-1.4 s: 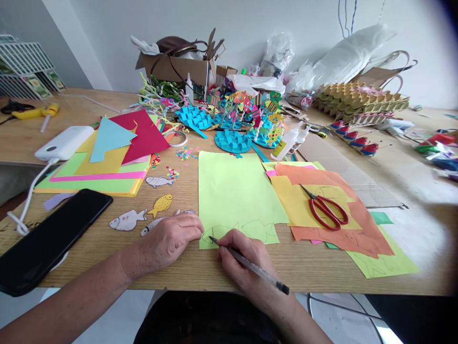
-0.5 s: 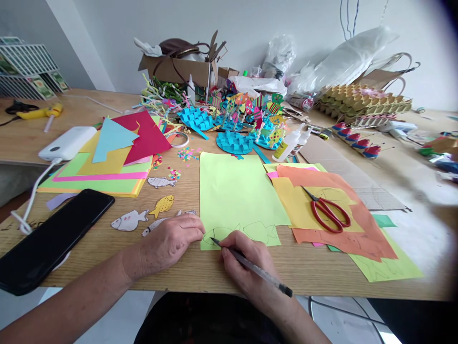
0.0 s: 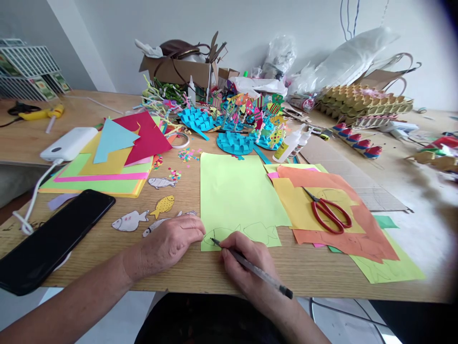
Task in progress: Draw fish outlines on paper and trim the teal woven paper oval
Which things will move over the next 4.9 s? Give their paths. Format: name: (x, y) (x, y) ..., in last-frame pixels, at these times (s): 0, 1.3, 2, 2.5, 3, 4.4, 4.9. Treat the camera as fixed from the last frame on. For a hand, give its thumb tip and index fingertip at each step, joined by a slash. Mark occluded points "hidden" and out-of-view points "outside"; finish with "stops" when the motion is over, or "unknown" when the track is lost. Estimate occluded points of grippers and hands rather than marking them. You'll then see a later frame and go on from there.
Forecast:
ballpoint pen: (252, 268) (251, 266) (252, 267) (252, 266) (252, 266) (318, 268) (299, 261)
left hand: (198, 232)/(205, 246) (197, 232)/(204, 246) (197, 232)/(205, 247) (196, 232)/(205, 247) (197, 232)/(204, 246) (222, 212)/(239, 228) (229, 216)/(246, 230)
right hand: (226, 251)/(223, 256) (226, 250)/(223, 256) (227, 250)/(223, 256) (226, 249)/(223, 255) (227, 250)/(223, 256) (280, 243)/(276, 245) (273, 241)/(267, 242)

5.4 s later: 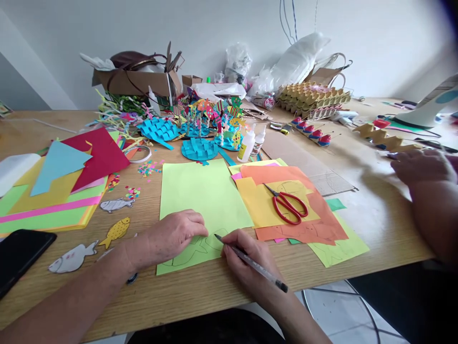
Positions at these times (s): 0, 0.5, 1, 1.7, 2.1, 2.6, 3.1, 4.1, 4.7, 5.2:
ballpoint pen: (250, 262) (250, 262) (258, 267) (253, 262) (256, 265) (259, 267) (251, 261) (257, 266) (251, 260) (258, 267)
right hand: (228, 246)/(222, 249) (228, 246)/(223, 249) (233, 255)/(232, 260) (228, 246)/(223, 247) (231, 250)/(228, 253) (233, 254)/(230, 259) (227, 245)/(222, 246) (232, 253)/(230, 258) (228, 246)/(222, 247) (234, 257)/(231, 262)

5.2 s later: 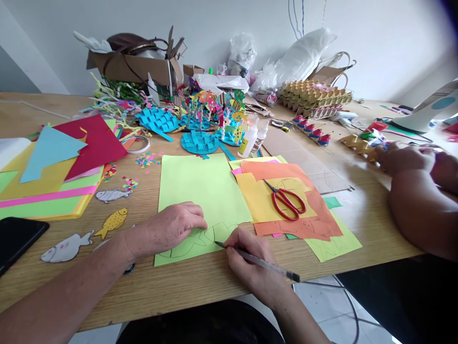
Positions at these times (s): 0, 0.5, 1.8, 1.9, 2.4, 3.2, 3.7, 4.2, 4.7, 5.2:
right hand: (233, 250)/(230, 255) (233, 249)/(230, 254) (227, 246)/(222, 253) stops

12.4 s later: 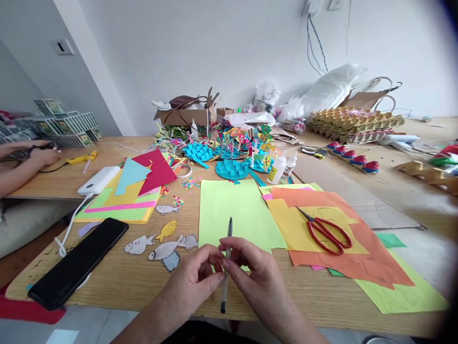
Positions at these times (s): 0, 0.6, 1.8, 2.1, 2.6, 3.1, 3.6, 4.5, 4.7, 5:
ballpoint pen: (227, 265) (181, 234) (180, 231) (174, 242) (176, 233) (204, 244) (248, 233) (241, 204) stops
left hand: (223, 272)/(224, 262) (173, 249)/(185, 237) (191, 261)/(205, 245) (170, 233)/(174, 226) (170, 242)/(180, 237) (191, 257)/(200, 251) (158, 250)/(171, 236) (131, 252)/(143, 242) (131, 248)/(141, 242) (134, 261)/(141, 252)
right hand: (226, 258)/(219, 245) (253, 257)/(244, 253) (298, 265)/(286, 261) (294, 264)/(282, 261) (270, 259)/(263, 262) (240, 263)/(234, 255) (247, 230)/(249, 234) (234, 238)/(226, 237) (214, 242)/(207, 242) (208, 246)/(203, 246)

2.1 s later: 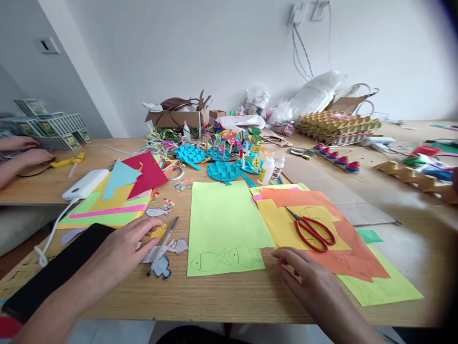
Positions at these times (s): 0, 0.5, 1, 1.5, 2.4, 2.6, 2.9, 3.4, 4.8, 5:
ballpoint pen: (163, 246) (166, 237) (191, 246) (235, 234) (227, 206) stops
slender white paper fish cutout: (155, 253) (155, 253) (155, 253) (155, 253) (155, 253) (155, 253) (155, 253) (157, 251) (158, 251) (158, 244)
left hand: (159, 237)/(164, 229) (160, 247)/(170, 240) (179, 261)/(189, 254) (146, 255)/(161, 240) (119, 258)/(131, 247) (119, 254)/(129, 247) (121, 267)/(129, 258) (122, 264)/(134, 250) (151, 253)/(153, 250) (147, 238)/(147, 240)
right hand: (280, 263)/(270, 261) (258, 259)/(252, 263) (228, 265)/(222, 257) (236, 231)/(238, 235) (224, 239)/(216, 239) (203, 244)/(197, 245) (198, 248)/(193, 249) (168, 246)/(165, 246) (168, 245)/(165, 248) (173, 238)/(170, 244)

